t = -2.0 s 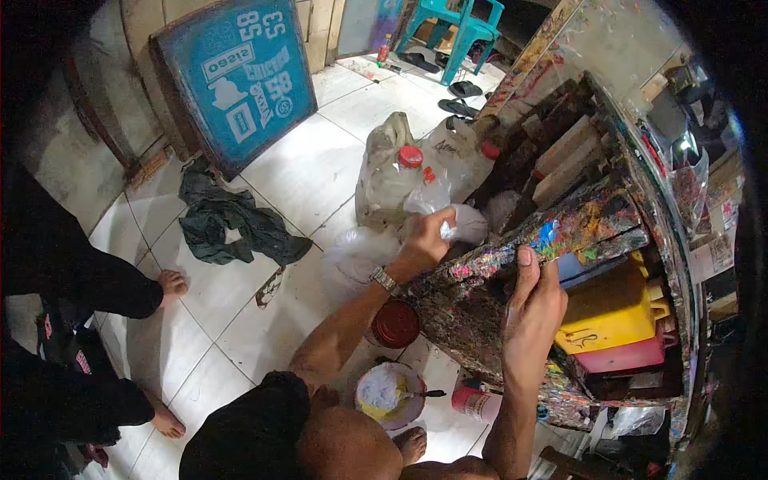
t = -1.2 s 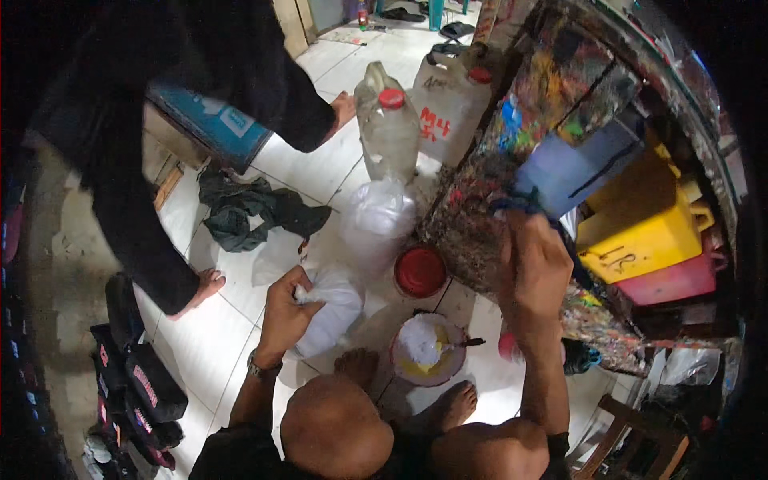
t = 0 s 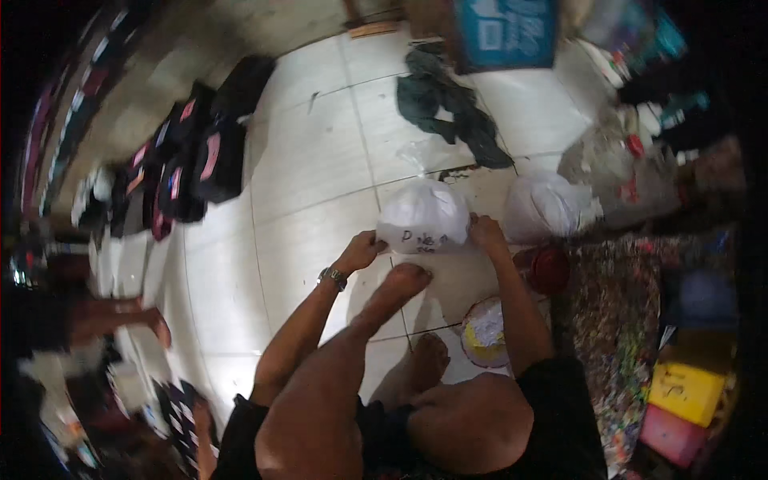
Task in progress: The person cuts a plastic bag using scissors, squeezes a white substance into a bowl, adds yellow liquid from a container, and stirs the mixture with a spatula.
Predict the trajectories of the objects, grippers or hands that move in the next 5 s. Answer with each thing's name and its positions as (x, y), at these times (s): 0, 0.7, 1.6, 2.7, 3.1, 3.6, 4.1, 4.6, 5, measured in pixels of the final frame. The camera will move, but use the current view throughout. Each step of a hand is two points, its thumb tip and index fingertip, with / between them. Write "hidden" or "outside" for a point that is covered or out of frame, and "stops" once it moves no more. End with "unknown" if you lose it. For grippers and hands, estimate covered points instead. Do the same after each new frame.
white plastic bag of paste with black handwriting: (424, 217) (382, 299) hidden (393, 323) (389, 331) (386, 326) (404, 347) (397, 343) (395, 341)
red-handled scissors: hidden hidden hidden hidden hidden (650, 381) (485, 410) (464, 406) (435, 411)
left hand: (386, 243)/(382, 241) (397, 280)/(388, 278) (408, 382)/(416, 371) (421, 376)/(429, 364) (405, 379)/(414, 369) (406, 369)/(420, 365) (430, 342)/(426, 336) (438, 347)/(441, 340) (438, 339)/(440, 334)
right hand: (465, 221)/(474, 222) (396, 292)/(402, 246) (397, 370)/(402, 366) unknown

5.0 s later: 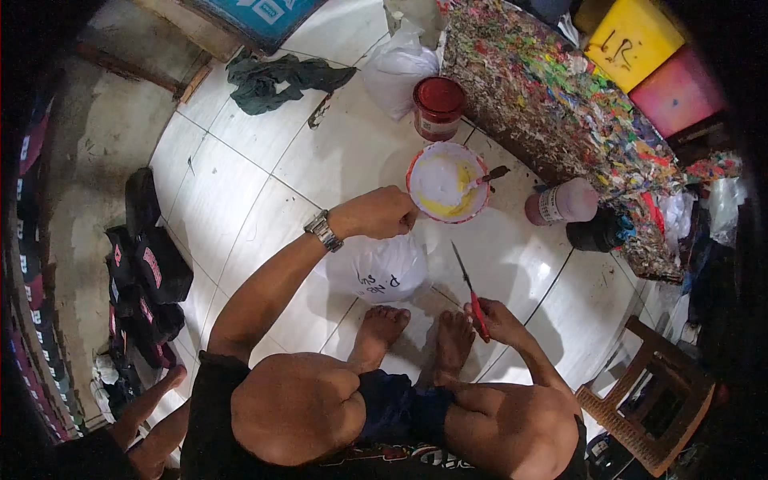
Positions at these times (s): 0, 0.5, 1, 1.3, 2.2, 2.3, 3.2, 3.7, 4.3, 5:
white plastic bag of paste with black handwriting: (377, 266) (375, 265) (373, 262) (372, 263) (378, 267) (372, 264) (379, 261) (387, 290) (394, 292) (401, 297)
red-handled scissors: (473, 298) (450, 277) (438, 257) (438, 256) (634, 249) hidden hidden hidden hidden hidden
left hand: (404, 228)/(402, 224) (405, 222)/(403, 219) (406, 214)/(401, 211) (402, 217)/(401, 215) (340, 223)/(336, 225) (348, 227)/(345, 227) (372, 269)/(376, 220) (388, 273)/(386, 258) (394, 254)/(399, 275) (402, 253)/(406, 269)
right hand: (464, 309)/(471, 317) (446, 306)/(466, 275) (437, 285)/(457, 254) (439, 283)/(458, 259) (626, 279)/(650, 254) unknown

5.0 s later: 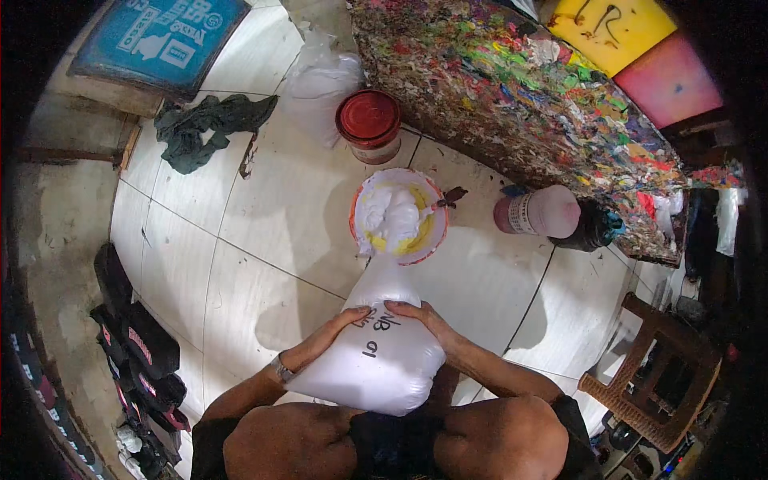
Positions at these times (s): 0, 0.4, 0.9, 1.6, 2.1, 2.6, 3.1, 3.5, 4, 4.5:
white plastic bag of paste with black handwriting: (377, 342) (381, 340) (385, 336) (422, 347) (423, 344) (406, 341) (405, 339) (403, 337) (414, 353) (451, 305)
left hand: (363, 312)/(373, 321) (371, 308)/(381, 316) (370, 309)/(380, 319) (428, 338)/(417, 306) (420, 303)/(420, 302) (408, 306)/(417, 314) (406, 298)/(416, 309) (396, 299)/(404, 305) (422, 324)/(423, 316) (358, 226)/(352, 213)
right hand: (396, 305)/(388, 312) (399, 301)/(397, 307) (401, 299)/(400, 304) (438, 342)/(456, 316) (446, 304)/(459, 299) (421, 291)/(421, 305) (418, 291)/(414, 304) (413, 292)/(413, 288) (429, 325)/(432, 310) (484, 306)/(496, 294)

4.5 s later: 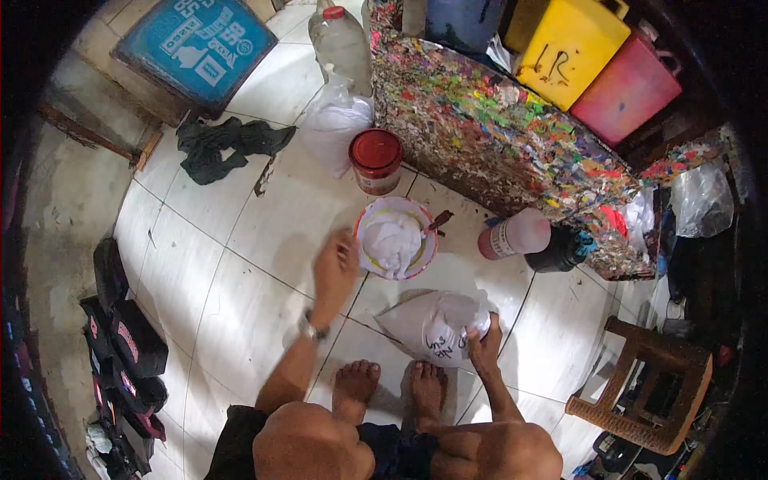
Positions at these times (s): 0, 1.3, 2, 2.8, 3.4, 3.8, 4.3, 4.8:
white plastic bag of paste with black handwriting: (437, 326) (443, 221) stops
red-rimmed mixing bowl: (395, 238) (373, 302) (390, 298) stops
yellow jerry can marked LR: (571, 53) (571, 53) (566, 61) (474, 346) (450, 360) (450, 355) (443, 347) (433, 340)
small cream screw cap: hidden outside (580, 16) hidden hidden hidden (408, 348) (399, 332)
left hand: (358, 246)/(353, 236) (336, 310)/(336, 301) (352, 304)/(353, 296) (439, 353)/(466, 342) (430, 374)/(451, 354) (416, 376)/(434, 361) (412, 364)/(408, 338) (416, 338)/(400, 322)
right hand: (467, 326)/(479, 316) (532, 163)/(553, 133) (584, 85)/(599, 34) (459, 366)/(481, 337) (439, 378)/(450, 361) (444, 374)/(451, 348) (442, 376)/(445, 332) (424, 368)/(439, 329)

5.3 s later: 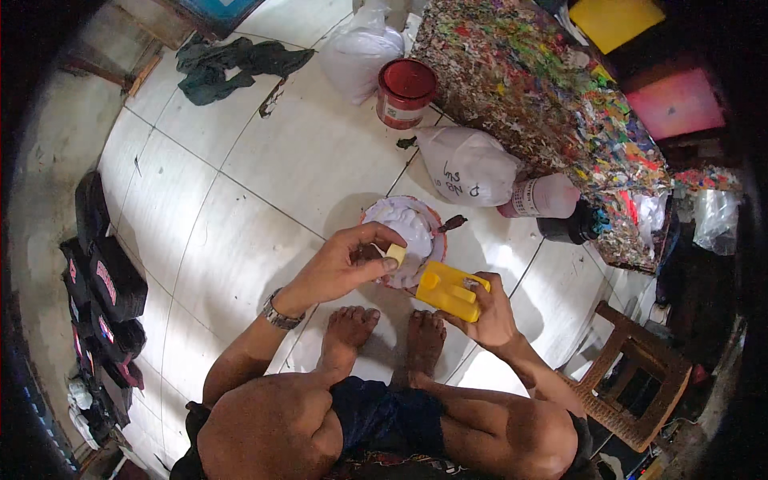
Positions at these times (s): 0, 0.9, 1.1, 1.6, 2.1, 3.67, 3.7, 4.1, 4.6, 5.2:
yellow jerry can marked LR: (451, 290) (473, 294) (463, 294) (462, 290) (461, 285) (462, 291) (462, 291) (464, 291) (466, 299) (460, 292)
small yellow inner plug: (432, 282) hidden hidden hidden (453, 284) (455, 295) (455, 295) hidden hidden hidden
left hand: (393, 269)/(398, 248) (477, 293)/(475, 279) (458, 293)/(465, 280) (443, 289)/(459, 272) (465, 187)/(457, 168) (454, 153)/(456, 153) (451, 164)/(455, 165) (466, 293)/(472, 282) (468, 300)/(483, 285) (460, 291)/(476, 277)
right hand: (445, 318)/(462, 282) (451, 306)/(479, 288) (443, 306)/(457, 286) (447, 305)/(471, 284) (448, 312)/(480, 286) (473, 187)/(490, 189) (481, 193)/(493, 195) (462, 322)/(492, 283) (462, 314)/(489, 282) (460, 308)/(487, 279)

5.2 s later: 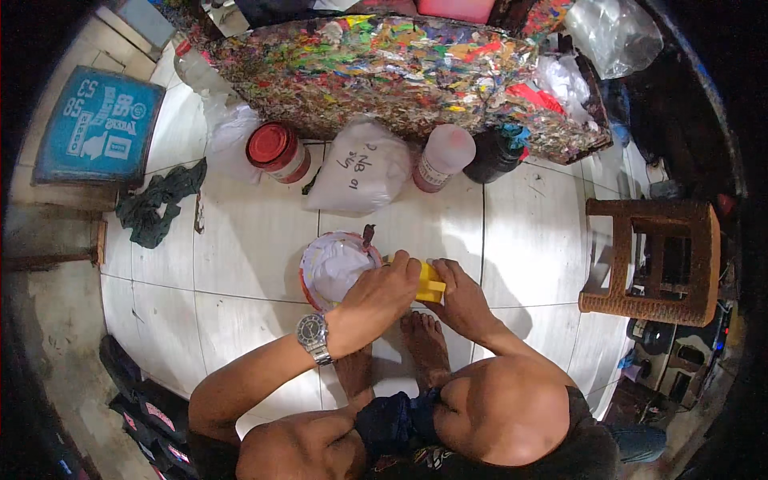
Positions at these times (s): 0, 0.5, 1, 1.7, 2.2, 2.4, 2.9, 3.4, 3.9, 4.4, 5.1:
yellow jerry can marked LR: (428, 283) (427, 280) (423, 282) (422, 276) (412, 276) (413, 270) (404, 269) (408, 274) (404, 272) (408, 271) (420, 268)
small yellow inner plug: hidden hidden hidden (346, 272) (318, 272) (325, 265) (329, 261) (332, 261) hidden hidden hidden
left hand: (397, 292)/(404, 272) (402, 287)/(408, 273) (398, 287)/(401, 271) (328, 274)/(324, 270) (290, 283)/(293, 279) (295, 280)/(298, 274) (293, 280)/(298, 274) (296, 279)/(301, 276) (300, 281)/(305, 278) (305, 281)/(309, 279) (370, 279)/(360, 271)
right hand: (425, 300)/(435, 261) (424, 299)/(432, 261) (426, 301)/(433, 263) (418, 299)/(428, 263) (417, 301)/(404, 261) (413, 296)/(397, 255) (404, 299)/(385, 254) (411, 301)/(386, 262) (409, 301)/(381, 262) (414, 297)/(384, 263) (430, 297)/(413, 259)

